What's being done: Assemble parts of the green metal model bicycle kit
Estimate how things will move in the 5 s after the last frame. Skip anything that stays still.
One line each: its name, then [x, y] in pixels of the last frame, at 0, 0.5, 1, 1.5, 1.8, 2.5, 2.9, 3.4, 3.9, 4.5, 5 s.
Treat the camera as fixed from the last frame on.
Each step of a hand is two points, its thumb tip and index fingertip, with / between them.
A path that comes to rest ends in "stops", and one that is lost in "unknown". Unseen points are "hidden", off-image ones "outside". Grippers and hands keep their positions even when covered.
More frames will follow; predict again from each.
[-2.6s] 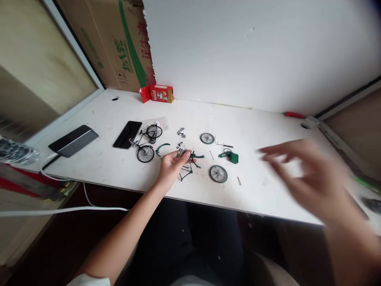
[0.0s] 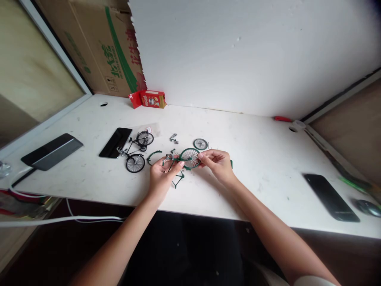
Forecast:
green model bicycle frame: [179, 163] [179, 163] [180, 164] [179, 164] [178, 164] [180, 165] [147, 154] [138, 149] [160, 153] [162, 155] [184, 140]
spoked wheel with green fender: [190, 158] [190, 158] [191, 160] [192, 160] [191, 161] [191, 162] [159, 140] [146, 134] [169, 145] [170, 146] [193, 124]
thin metal axle pin: hidden hidden hidden hidden hidden hidden [177, 155] [177, 155] [181, 149] [186, 141] [211, 137]
left hand: [184, 161]/[179, 158] [184, 162]/[179, 158] [184, 164]/[179, 160] [185, 164]/[181, 159] [186, 164]/[181, 160] [188, 165]/[183, 163] [155, 145]/[149, 143] [142, 140]/[135, 137] [166, 150]/[163, 148] [169, 150]/[164, 149] [191, 130]/[189, 134]
right hand: [198, 155]/[198, 157] [199, 155]/[199, 157] [193, 163]/[192, 165] [193, 161]/[194, 167] [193, 162]/[195, 168] [209, 148]/[204, 162] [224, 137]/[213, 149] [199, 156]/[194, 154] [185, 153]/[183, 153] [186, 141]/[189, 140] [216, 135]/[215, 136]

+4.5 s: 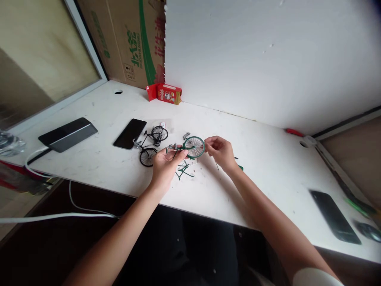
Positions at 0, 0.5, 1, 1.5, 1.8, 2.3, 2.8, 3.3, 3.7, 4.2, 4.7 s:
green model bicycle frame: [180, 154] [203, 142] [211, 127] [216, 138] [218, 141] [218, 141] [217, 141] [218, 141] stops
spoked wheel with green fender: [193, 147] [217, 128] [225, 126] [231, 135] [232, 136] [233, 136] [231, 137] [231, 138] stops
thin metal axle pin: [204, 143] [230, 142] [241, 137] [238, 144] [241, 145] [242, 145] [234, 146] [236, 146] [238, 148] [236, 149] [231, 150]
left hand: [189, 150]/[183, 148] [213, 133]/[208, 136] [222, 126]/[216, 123] [226, 136]/[219, 133] [227, 138]/[219, 134] [228, 138]/[220, 134] [227, 138]/[220, 135] [227, 140]/[220, 137] stops
right hand: [203, 143]/[205, 142] [234, 141]/[232, 142] [242, 144]/[244, 141] [238, 147]/[239, 144] [241, 150]/[239, 147] [242, 150]/[241, 146] [237, 149]/[237, 150] [238, 151]/[235, 147] [239, 149]/[239, 148] [240, 150]/[239, 150] [233, 152]/[234, 149]

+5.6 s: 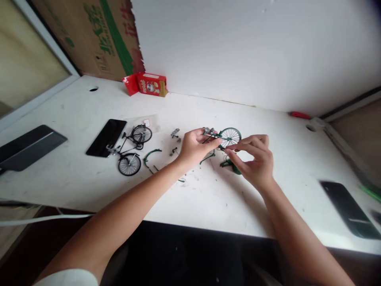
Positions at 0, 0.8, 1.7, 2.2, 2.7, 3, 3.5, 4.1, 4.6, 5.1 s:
green model bicycle frame: [213, 143] [212, 145] [200, 133] [184, 120] [182, 121] [183, 121] [186, 121] [191, 127] [194, 133] [195, 149]
spoked wheel with green fender: [230, 138] [230, 140] [219, 126] [199, 111] [197, 110] [197, 111] [200, 112] [207, 118] [212, 129] [213, 150]
thin metal axle pin: [225, 149] [226, 151] [226, 151] [216, 158] [185, 164] hidden hidden hidden hidden hidden
tiny metal screw: hidden hidden hidden hidden hidden hidden [181, 156] [189, 157] [218, 144] [216, 150]
left hand: [224, 139]/[217, 135] [225, 139]/[219, 136] [214, 126]/[206, 123] [193, 112]/[186, 110] [191, 111]/[185, 108] [192, 112]/[186, 109] [194, 114]/[188, 111] [200, 119]/[195, 114] [206, 128]/[202, 123] [212, 146]/[207, 144]
right hand: [227, 150]/[227, 148] [229, 152]/[228, 150] [228, 150]/[228, 149] [219, 158]/[217, 155] [189, 170]/[184, 167] [181, 166]/[179, 167] [184, 155]/[185, 157] [191, 159]/[188, 160] [220, 145]/[218, 144] [218, 151]/[217, 150]

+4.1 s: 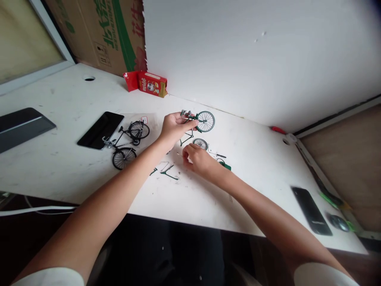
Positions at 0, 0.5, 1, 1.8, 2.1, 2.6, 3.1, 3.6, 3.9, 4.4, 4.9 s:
green model bicycle frame: [189, 128] [191, 134] [191, 149] [191, 151] [191, 151] [191, 152] [190, 153] [190, 153] [190, 153] [191, 151] [194, 147]
spoked wheel with green fender: [205, 122] [208, 132] [208, 151] [208, 155] [208, 155] [207, 156] [206, 156] [206, 156] [205, 157] [209, 154] [211, 149]
tiny metal screw: [184, 156] [213, 145] [210, 151] [208, 155] [208, 155] [207, 156] [206, 156] [206, 156] [206, 157] [209, 154] hidden
left hand: [199, 121]/[194, 117] [203, 131]/[200, 126] [208, 148]/[203, 145] [207, 151]/[202, 149] [207, 151]/[203, 149] [206, 152]/[202, 150] [206, 152]/[202, 150] [205, 153]/[202, 150] [204, 153]/[201, 151] [207, 151]/[205, 144] [209, 147]/[207, 140]
right hand: [186, 158]/[183, 159] [215, 147]/[213, 145] [212, 152]/[211, 152] [209, 156]/[207, 156] [210, 157]/[208, 157] [209, 157]/[207, 158] [207, 159]/[207, 160] [207, 160]/[206, 161] [207, 160]/[206, 161] [209, 157]/[211, 148] [216, 147]/[213, 151]

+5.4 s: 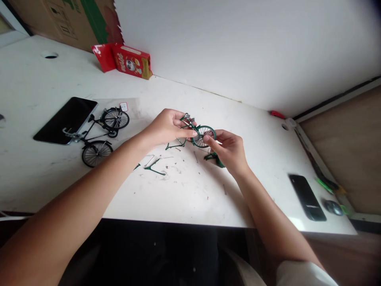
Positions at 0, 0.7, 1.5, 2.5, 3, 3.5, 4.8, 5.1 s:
green model bicycle frame: [183, 136] [207, 148] [205, 130] [195, 140] [195, 141] [190, 146] [189, 159] [192, 154]
spoked wheel with green fender: [204, 137] [231, 138] [228, 130] [216, 135] [216, 135] [216, 135] [209, 138] [212, 136]
black model bicycle: [101, 135] [101, 135] [101, 135] [108, 146] [106, 145] [99, 143] stops
left hand: [199, 134]/[197, 126] [211, 140]/[226, 142] [196, 137]/[198, 122] [65, 151]/[68, 138] [63, 148]/[65, 135] [168, 159]/[172, 142] [209, 152]/[199, 142] [212, 149]/[206, 142]
right hand: [206, 137]/[205, 137] [238, 140]/[233, 138] [230, 133]/[234, 134] [217, 139]/[225, 136] [216, 140]/[224, 136] [216, 139]/[223, 135] [216, 134]/[211, 137] [218, 131]/[211, 136]

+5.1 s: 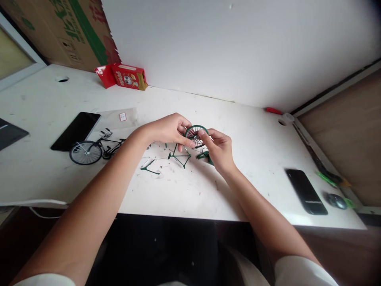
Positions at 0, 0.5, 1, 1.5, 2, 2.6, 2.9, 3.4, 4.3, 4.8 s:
green model bicycle frame: [180, 153] [179, 157] [178, 150] [167, 160] [171, 161] [179, 150] [172, 133] [142, 100] [143, 101] [146, 105]
spoked wheel with green fender: [196, 136] [193, 139] [198, 135] [186, 144] [187, 141] [188, 128] [175, 110] [129, 78] [127, 77] [132, 81]
left hand: [196, 147]/[193, 142] [196, 146]/[191, 147] [197, 144]/[193, 142] [187, 153]/[182, 152] [189, 148]/[186, 148] [193, 132]/[191, 137] [179, 111]/[177, 118] [134, 74]/[132, 82] [131, 74]/[132, 81] [139, 79]/[139, 85]
right hand: [200, 131]/[196, 136] [196, 133]/[194, 138] [200, 130]/[196, 135] [190, 136]/[187, 144] [195, 133]/[192, 131] [194, 136]/[203, 125] [202, 129]/[204, 124] [174, 143]/[170, 141] [156, 147]/[147, 144] [205, 143]/[207, 144]

